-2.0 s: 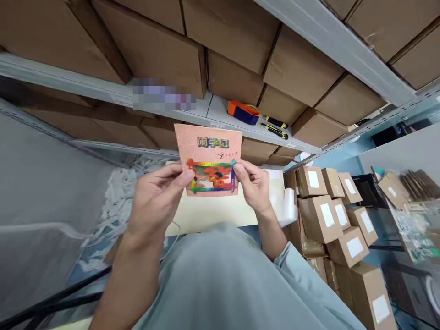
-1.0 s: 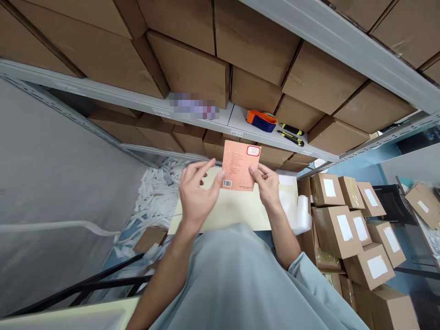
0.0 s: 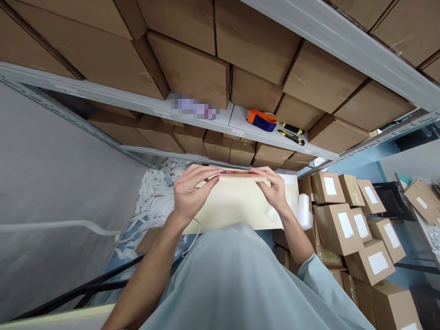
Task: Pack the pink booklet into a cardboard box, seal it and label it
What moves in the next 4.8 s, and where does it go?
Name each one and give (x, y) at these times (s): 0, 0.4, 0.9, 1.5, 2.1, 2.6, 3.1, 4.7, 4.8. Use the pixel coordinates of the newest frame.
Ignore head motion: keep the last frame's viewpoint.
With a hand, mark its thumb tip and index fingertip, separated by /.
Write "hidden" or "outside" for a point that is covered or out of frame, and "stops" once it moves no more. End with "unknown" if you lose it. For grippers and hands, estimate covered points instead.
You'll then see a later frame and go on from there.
pink booklet: (239, 174) (235, 167) (231, 170) (230, 171) (202, 184) (199, 180) stops
translucent foam wrap sheet: hidden hidden hidden (282, 206) (282, 206) (282, 206) (281, 203) (238, 199) (237, 202)
left hand: (221, 175)/(222, 173) (216, 169)/(221, 166) (214, 167)/(215, 171) (229, 187)/(223, 181) (193, 185)/(191, 188) (217, 195)/(215, 192) (285, 216)/(286, 211) (218, 205)/(215, 203) (215, 208)/(211, 205)
right hand: (253, 178)/(248, 174) (254, 170)/(250, 166) (244, 169)/(242, 176) (222, 182)/(226, 177) (201, 185)/(206, 182) (253, 208)/(254, 204) (300, 215)/(309, 213) (256, 210)/(260, 200) (256, 211)/(260, 202)

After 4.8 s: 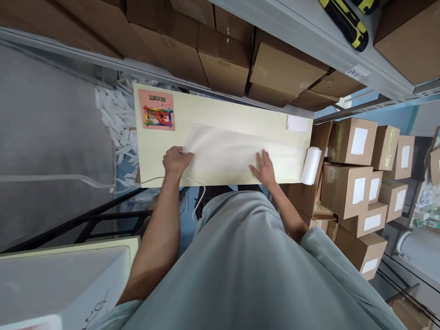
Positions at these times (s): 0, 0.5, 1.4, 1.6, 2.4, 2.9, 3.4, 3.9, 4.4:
pink booklet: (157, 110) (157, 110) (195, 157) (195, 157) (194, 157) (194, 157) (202, 158) (226, 163) (225, 166)
translucent foam wrap sheet: (223, 150) (185, 145) (191, 153) (191, 153) (193, 152) (195, 153) (199, 157) (226, 160) (225, 163)
left hand: (191, 157)/(185, 153) (155, 135)/(147, 127) (184, 165)/(182, 166) (187, 167)/(185, 168) (179, 157)/(179, 158) (180, 159)/(180, 160) (193, 163)/(192, 164) (223, 162)/(230, 163) (226, 161)/(228, 165)
right hand: (249, 165)/(255, 153) (196, 152)/(196, 140) (197, 162)/(202, 163) (205, 164)/(207, 163) (207, 164)/(207, 164) (207, 164)/(206, 165) (201, 170)/(205, 162) (219, 172)/(219, 171) (227, 175)/(224, 177)

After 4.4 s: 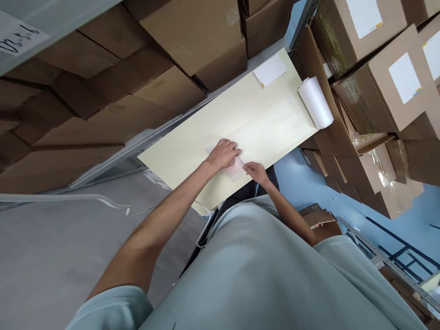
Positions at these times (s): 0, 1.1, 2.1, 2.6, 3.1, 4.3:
pink booklet: (232, 163) (206, 178) (221, 154) (220, 155) (220, 158) (224, 160)
translucent foam wrap sheet: (229, 160) (204, 180) (217, 154) (220, 155) (220, 158) (225, 160)
slim yellow and black utility knife: outside outside (257, 135) (246, 140) (234, 139) (265, 174)
left hand: (233, 157)/(238, 159) (128, 36)/(128, 0) (224, 149)/(205, 147) (229, 146)/(223, 134) (233, 148)/(228, 133) (238, 147)/(230, 133)
right hand: (243, 167)/(243, 170) outside (256, 141)/(259, 136) (247, 147)/(250, 139) (239, 145)/(237, 140) (271, 181)/(268, 175)

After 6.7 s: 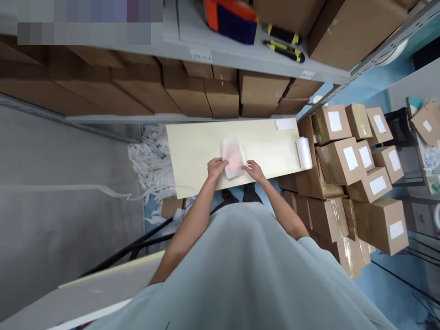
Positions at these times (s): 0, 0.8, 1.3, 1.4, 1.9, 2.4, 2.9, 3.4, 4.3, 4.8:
pink booklet: (233, 159) (221, 132) (259, 103) (264, 100) (255, 74) (207, 116) (174, 145) (178, 142) (184, 140) (184, 140)
translucent foam wrap sheet: (233, 157) (221, 130) (259, 102) (264, 98) (256, 74) (207, 116) (174, 145) (178, 142) (184, 140) (184, 140)
left hand: (228, 162)/(225, 159) (213, 133)/(208, 125) (237, 113)/(231, 106) (241, 110)/(234, 105) (248, 113)/(241, 105) (193, 121)/(189, 121) (169, 144)/(171, 148) (169, 145)/(171, 143) (141, 201)/(140, 197) outside
right hand: (239, 165)/(244, 162) (232, 126)/(234, 132) (262, 105)/(257, 110) (265, 100)/(259, 106) (239, 111)/(239, 104) (224, 111)/(226, 119) (186, 135)/(193, 140) (190, 138)/(194, 138) (165, 179)/(163, 170) outside

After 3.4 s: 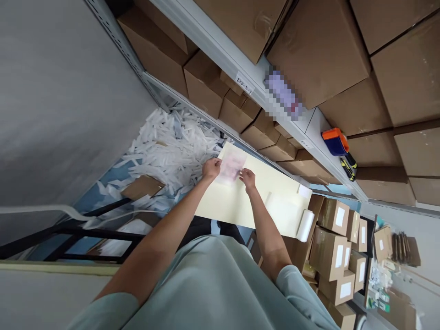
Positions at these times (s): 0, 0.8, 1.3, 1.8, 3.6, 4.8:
left hand: (220, 163)/(222, 162) (205, 237)/(202, 229) unknown
right hand: (241, 169)/(242, 170) (229, 220)/(228, 208) outside outside outside (340, 294)/(334, 276)

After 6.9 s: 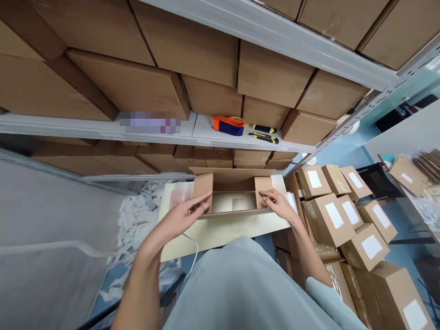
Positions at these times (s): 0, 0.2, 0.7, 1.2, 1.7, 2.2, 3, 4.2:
folding brown cardboard box: (234, 194) (239, 196) (246, 186) (234, 184) (231, 187) (230, 190) (205, 228) (205, 228)
orange and blue tape dispenser: (228, 126) (228, 126) (228, 126) (228, 126) (228, 126) (228, 126) (224, 125) (231, 189)
left hand: (206, 204)/(208, 196) (212, 197)/(209, 196) (216, 191)/(211, 183) (212, 188)/(209, 189) (209, 186)/(209, 188) (208, 190)/(210, 191) (226, 146)/(226, 137) (208, 174)/(210, 170)
right hand: (265, 197)/(260, 191) (263, 189)/(260, 194) (263, 183)/(265, 180) (258, 183)/(262, 186) (259, 181)/(262, 185) (259, 183)/(261, 188) (230, 135)/(229, 125) (234, 209)/(229, 197)

